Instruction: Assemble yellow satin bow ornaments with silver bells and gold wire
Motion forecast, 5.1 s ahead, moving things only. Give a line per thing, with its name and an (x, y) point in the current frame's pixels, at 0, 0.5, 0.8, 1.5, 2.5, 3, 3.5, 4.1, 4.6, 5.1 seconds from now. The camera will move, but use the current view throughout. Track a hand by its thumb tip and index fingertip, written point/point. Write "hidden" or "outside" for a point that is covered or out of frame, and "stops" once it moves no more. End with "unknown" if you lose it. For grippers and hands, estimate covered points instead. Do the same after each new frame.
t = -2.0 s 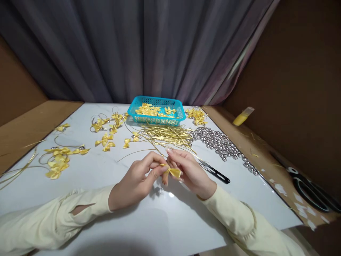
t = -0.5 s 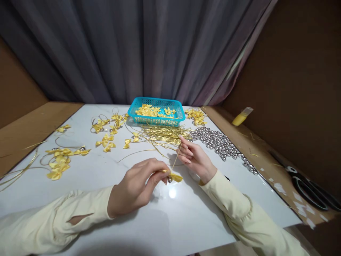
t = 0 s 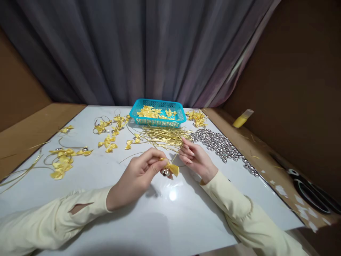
yellow satin bow: (170, 168) (176, 175) (176, 175) (178, 174) (166, 160) (166, 164) (169, 163) (169, 166) (169, 167) (167, 173)
small silver bell: (166, 172) (171, 178) (172, 179) (176, 174) (167, 165) (168, 166) (165, 166) (165, 169) hidden hidden
thin gold wire: (176, 155) (179, 158) (179, 158) (187, 164) (174, 152) (177, 153) (177, 153) hidden hidden hidden
left hand: (166, 162)/(167, 166) (172, 167)/(170, 172) (171, 169)/(170, 174) (170, 168)/(171, 172) (165, 158)/(164, 163) (169, 155)/(168, 163) (167, 157)/(164, 164) (166, 161)/(165, 167) (166, 160)/(165, 168) (172, 171)/(166, 179)
right hand: (182, 135)/(193, 151) (182, 136)/(192, 150) (180, 138)/(190, 150) (182, 137)/(190, 149) (179, 171)/(170, 166) (181, 169)/(174, 167) (179, 165)/(173, 160) (167, 172)/(167, 173) (166, 170)/(167, 169) (166, 178)/(168, 186)

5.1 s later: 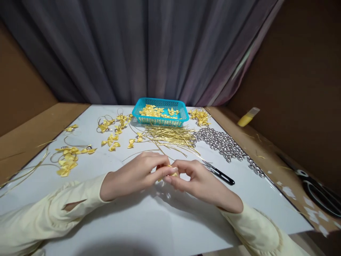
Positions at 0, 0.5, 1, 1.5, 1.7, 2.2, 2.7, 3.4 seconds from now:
yellow satin bow: (170, 172) (168, 175) (170, 171) (173, 167) (170, 168) (168, 170) (170, 180) (171, 164)
small silver bell: hidden hidden hidden hidden (168, 172) (169, 174) (168, 185) (171, 167)
left hand: (174, 170)/(168, 178) (173, 164)/(167, 178) (173, 165)/(168, 177) (174, 162)/(169, 167) (174, 162)/(168, 167) (173, 164)/(167, 172) (176, 170)/(168, 178) (171, 158)/(168, 167)
right hand: (168, 177)/(171, 185) (164, 182)/(165, 184) (167, 180)/(179, 186) (168, 172)/(183, 180) (168, 173)/(183, 180) (169, 178)/(174, 182) (176, 178)/(183, 187) (166, 173)/(173, 180)

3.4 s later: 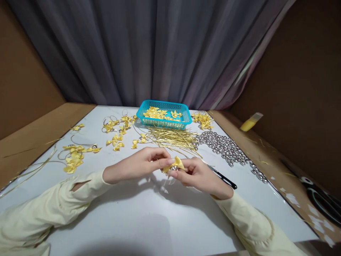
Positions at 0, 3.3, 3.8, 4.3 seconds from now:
yellow satin bow: (174, 165) (174, 154) stops
small silver bell: (174, 169) (173, 158) stops
right hand: (170, 174)/(175, 181) (178, 153)/(186, 168) stops

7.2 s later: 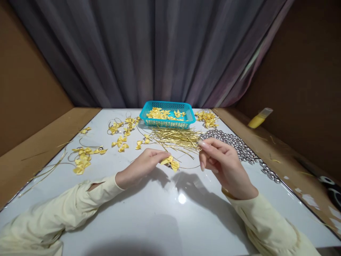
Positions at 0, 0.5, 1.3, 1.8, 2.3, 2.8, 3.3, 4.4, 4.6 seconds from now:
yellow satin bow: (170, 163) (180, 180) (184, 177) (165, 173) (162, 169) (159, 161) stops
small silver bell: (168, 165) (178, 184) (180, 182) (162, 177) hidden hidden hidden hidden hidden
thin gold wire: (191, 168) (193, 167) (199, 166) (178, 179) (171, 183) (171, 183) (171, 183) (171, 183) (183, 181)
left hand: (171, 152)/(172, 166) (184, 171)/(186, 180) (184, 176)/(185, 175) (166, 171)/(166, 171) (161, 168)/(165, 165) (159, 166)/(162, 160) (158, 166)/(163, 164) (160, 175)/(167, 167) (160, 174)/(168, 167)
right hand: (201, 144)/(202, 152) (200, 140)/(200, 147) (206, 141)/(206, 148) (190, 174)/(191, 176) (183, 163)/(180, 166) (179, 144)/(175, 147) (175, 171)/(171, 173) (189, 160)/(186, 162) (193, 174)/(192, 171)

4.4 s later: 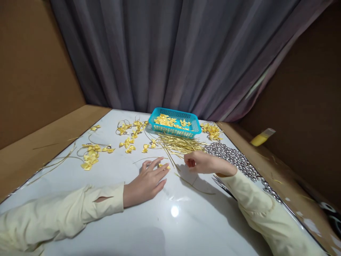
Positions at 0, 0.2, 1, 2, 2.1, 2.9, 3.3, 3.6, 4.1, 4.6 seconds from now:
thin gold wire: (194, 188) (193, 187) hidden (179, 198) (178, 198) (173, 211) (168, 221) (167, 219) (169, 218) (170, 213)
left hand: (165, 180)/(171, 173) (165, 179)/(172, 174) (169, 195)/(178, 195) (171, 184)/(175, 193) (170, 184)/(173, 196) (170, 197)/(168, 206) (164, 224)/(159, 229) (164, 224)/(164, 231) (166, 220)/(168, 228) (165, 218)/(173, 225)
right hand: (193, 169)/(190, 171) (197, 184)/(195, 180) (229, 211)/(217, 178) (185, 194)/(188, 206) (185, 194)/(183, 203) (170, 218)/(169, 229) (169, 221)/(172, 245) (169, 223)/(170, 244) (168, 225)/(166, 235) (171, 218)/(170, 228)

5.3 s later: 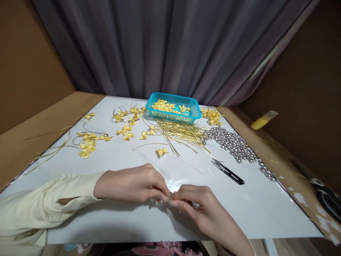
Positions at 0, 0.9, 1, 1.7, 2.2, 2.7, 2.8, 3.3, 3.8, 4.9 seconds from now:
yellow satin bow: (162, 151) (162, 151) (162, 151) (162, 151) (162, 151) (162, 151) (162, 151) (162, 151) (162, 152) (174, 159)
thin gold wire: (170, 198) (172, 195) (171, 195) (171, 194) (170, 182) (170, 181) (169, 180) (164, 169) (167, 166) (170, 167)
left hand: (165, 198)/(171, 208) (167, 197)/(168, 205) (168, 198)/(168, 208) (166, 195)/(166, 206) (166, 194)/(166, 204) (169, 183)/(168, 192) (170, 183)/(169, 192) (168, 157)/(169, 166) (164, 155)/(161, 153) (173, 160)/(176, 162)
right hand: (172, 199)/(171, 210) (174, 197)/(173, 208) (174, 197)/(173, 208) (173, 199)/(171, 205) (179, 194)/(169, 201) (182, 181)/(168, 185) (181, 181)/(168, 185) (177, 164)/(170, 170) (177, 158)/(175, 163) (182, 160)/(175, 165)

